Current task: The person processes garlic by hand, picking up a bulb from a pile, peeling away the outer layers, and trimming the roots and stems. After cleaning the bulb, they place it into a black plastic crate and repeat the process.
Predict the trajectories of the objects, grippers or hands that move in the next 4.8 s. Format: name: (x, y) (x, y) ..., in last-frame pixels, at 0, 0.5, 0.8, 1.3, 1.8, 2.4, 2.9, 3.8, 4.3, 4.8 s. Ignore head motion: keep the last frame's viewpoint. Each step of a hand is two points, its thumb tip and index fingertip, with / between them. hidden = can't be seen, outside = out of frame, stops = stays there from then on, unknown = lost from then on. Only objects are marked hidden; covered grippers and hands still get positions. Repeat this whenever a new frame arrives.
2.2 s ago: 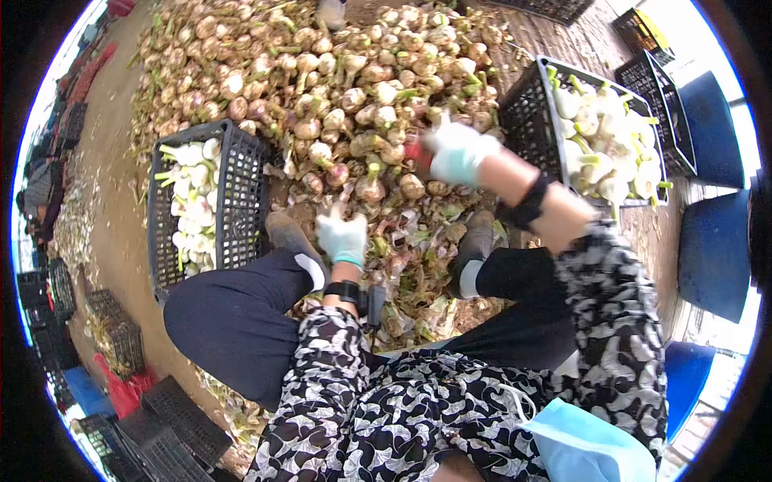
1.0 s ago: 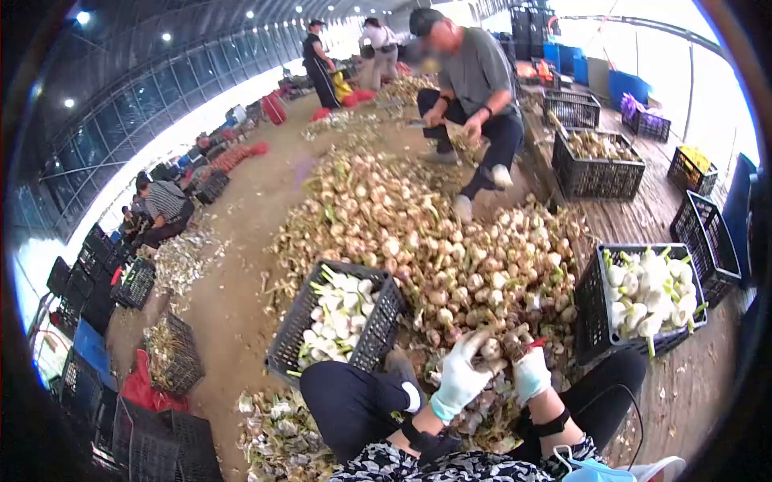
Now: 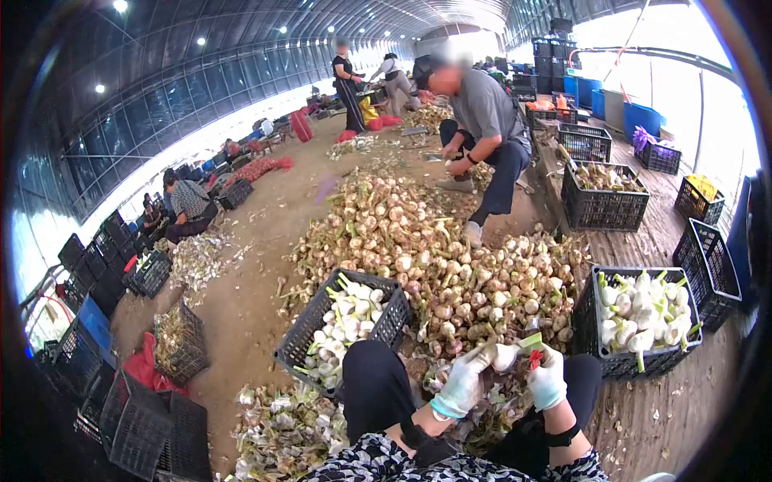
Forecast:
small red-handled knife: (534, 358) (542, 341) (540, 341) (501, 368) (529, 349) (528, 342) (581, 237) (542, 321) (529, 337) (535, 343)
garlic bulb with green stem: (504, 355) (496, 360) (497, 364) (476, 351) (486, 358) (485, 361) (490, 339) stops
left hand: (492, 348)/(503, 344) (493, 363)/(495, 345) (503, 370)/(501, 347) (487, 359)/(475, 336) (494, 369)/(491, 342) (484, 363)/(492, 347) (489, 345)/(495, 335) (496, 343)/(496, 316) (502, 348)/(495, 316) (500, 349)/(492, 320)
right hand: (527, 362)/(519, 347) (520, 357)/(517, 347) (532, 352)/(521, 345) (507, 376)/(501, 367) (497, 355)/(497, 347) (495, 360)/(488, 354) (570, 239)/(568, 226) (516, 321)/(509, 319) (512, 341)/(510, 330) (510, 341)/(510, 337)

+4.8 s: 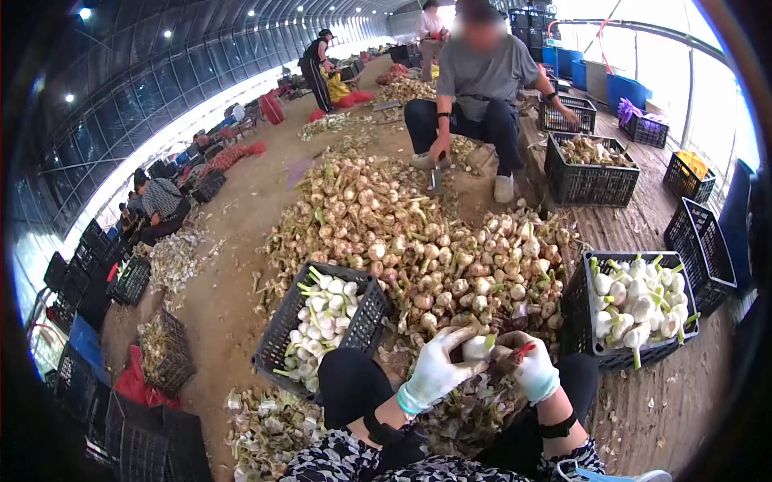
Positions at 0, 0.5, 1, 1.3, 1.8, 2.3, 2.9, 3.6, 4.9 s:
small red-handled knife: (523, 352) (531, 333) (509, 332) (511, 329) (482, 348) (488, 348) (467, 347) (501, 337) (524, 310)
garlic bulb with green stem: (476, 348) (478, 337) (452, 342) (443, 345) (447, 337) (446, 337) hidden hidden hidden
left hand: (484, 364)/(474, 329) (471, 347)/(475, 320) (433, 313)/(454, 315) (429, 326)/(444, 312) (425, 317)/(444, 312) (451, 329)/(459, 325) (376, 292)/(355, 267) (431, 290)/(430, 284) (423, 270)/(444, 277)
right hand: (495, 351)/(495, 345) (497, 338)/(494, 333) (493, 338)/(487, 328) (484, 335)/(485, 324) (470, 348)/(476, 336) (465, 357)/(458, 334) (465, 355)/(461, 354) (493, 346)/(505, 334) (488, 299)/(493, 289)

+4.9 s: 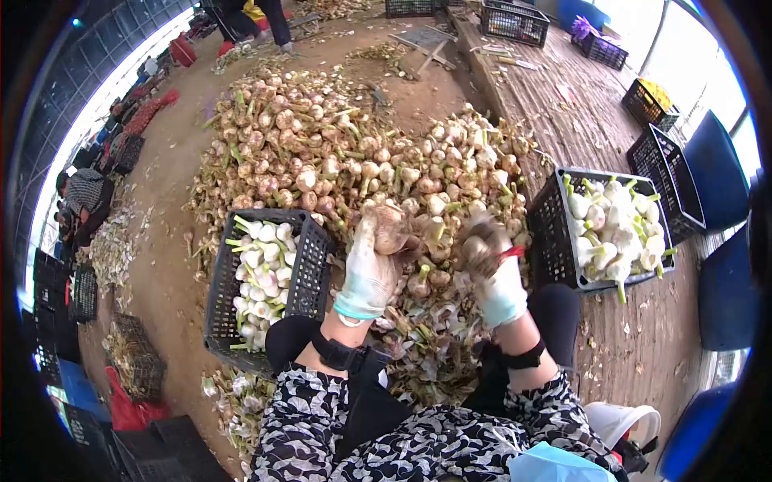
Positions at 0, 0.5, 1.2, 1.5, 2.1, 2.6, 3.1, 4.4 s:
small red-handled knife: (510, 253) (477, 237) (464, 250) (468, 252) (494, 228) (457, 289) (503, 229) (458, 276)
large pinkish garlic bulb: (390, 230) (407, 243) (408, 242) (409, 240) (419, 267) (394, 240) (430, 265) (421, 260)
left hand: (369, 213)/(399, 217) (425, 267)/(398, 209) (391, 240)/(399, 216) (424, 256)/(391, 213) (424, 287)/(426, 237) (405, 262)/(387, 214) (431, 286)/(427, 239) (412, 243)/(421, 231)
right hand: (463, 241)/(465, 224) (439, 228)/(426, 226) (446, 258)/(437, 228) (447, 244)/(441, 229) (476, 241)/(465, 222) (451, 288)/(453, 287) (455, 243)/(452, 243) (436, 271)/(444, 249)

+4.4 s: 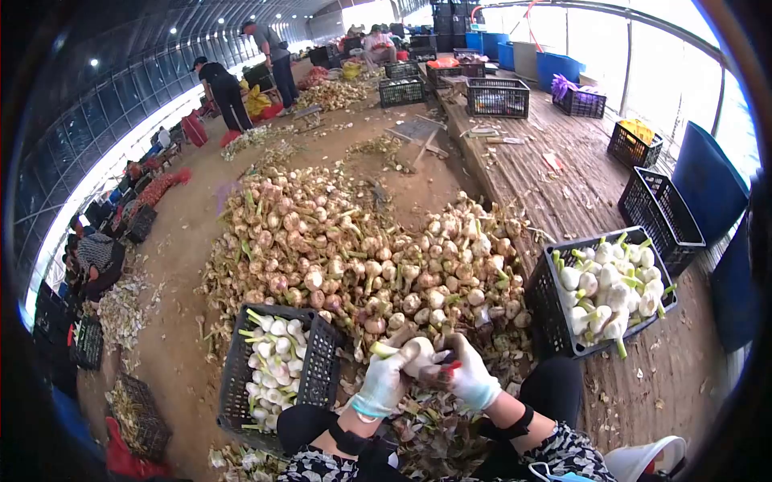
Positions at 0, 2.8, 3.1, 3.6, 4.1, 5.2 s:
small red-handled knife: (450, 366) (489, 309) (500, 328) (500, 329) (478, 338) (485, 349)
garlic bulb with green stem: hidden (442, 361) (451, 360) (434, 341) (439, 346) (434, 352)
left hand: (407, 342)/(416, 330) (416, 344)/(436, 340) (442, 361)/(454, 342) (445, 357)/(428, 318) (449, 361)/(433, 324) (455, 367)/(437, 333)
right hand: (430, 364)/(436, 344) (463, 316)/(453, 301) (473, 333)/(469, 315) (470, 329)/(457, 325) (457, 339)/(455, 325) (473, 342)/(466, 337)

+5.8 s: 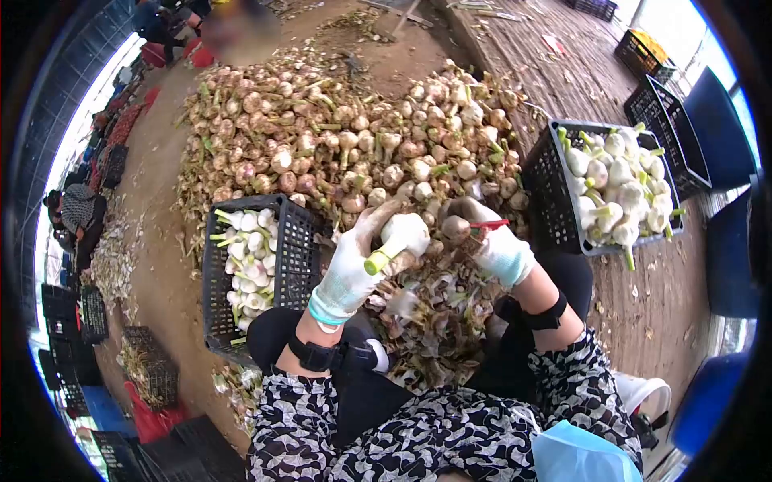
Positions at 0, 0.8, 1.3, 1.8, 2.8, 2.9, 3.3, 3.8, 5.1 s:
small red-handled knife: (487, 224) (471, 228) (477, 243) (453, 239) (480, 234) (463, 240) (420, 268) (607, 179) (503, 214)
garlic bulb with green stem: (404, 236) (426, 248) (382, 242) (390, 249) (377, 251) (380, 251) (405, 253) (621, 170) hidden
left hand: (415, 259)/(398, 204) (423, 259)/(413, 218) (357, 216)/(380, 205) (363, 217)/(375, 204) (353, 222)/(368, 199) (355, 220)/(374, 198) (369, 211)/(397, 203) (328, 213)/(355, 205) (421, 238)/(425, 212)
right hand: (434, 230)/(445, 227) (454, 227)/(458, 221) (458, 235)/(450, 234) (413, 234)/(416, 235) (438, 240)/(430, 232) (436, 238)/(429, 221) (399, 269)/(408, 230) (615, 192)/(622, 163) (457, 230)/(464, 195)

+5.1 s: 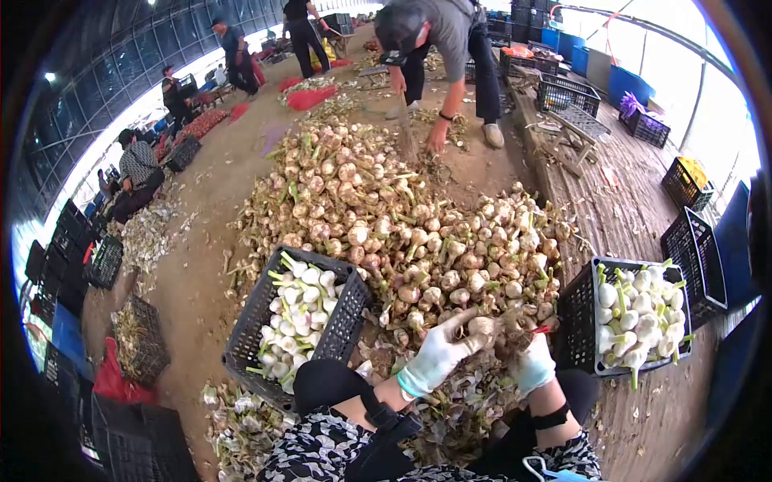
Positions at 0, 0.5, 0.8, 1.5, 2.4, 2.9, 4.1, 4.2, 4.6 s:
small red-handled knife: (542, 330) (526, 333) (520, 333) (507, 330) (522, 331) (514, 339) (515, 337) (503, 349) (503, 344)
garlic bulb with green stem: (482, 330) (481, 331) (478, 329) (477, 331) (481, 336) (476, 350) (446, 335) (441, 335) (440, 338)
left hand: (482, 336)/(486, 318) (486, 349)/(481, 314) (484, 348)/(479, 312) (484, 329)/(476, 312) (483, 343)/(484, 316) (477, 364)/(482, 328) (435, 299)/(447, 297) (432, 307)/(441, 303) (433, 315)/(444, 305)
right hand: (504, 336)/(516, 311) (498, 329)/(496, 321) (495, 334)/(493, 324) (495, 330)/(493, 325) (512, 331)/(509, 326) (490, 337)/(485, 336) (501, 335)/(497, 330) (485, 352)/(482, 344) (474, 340)/(473, 331)

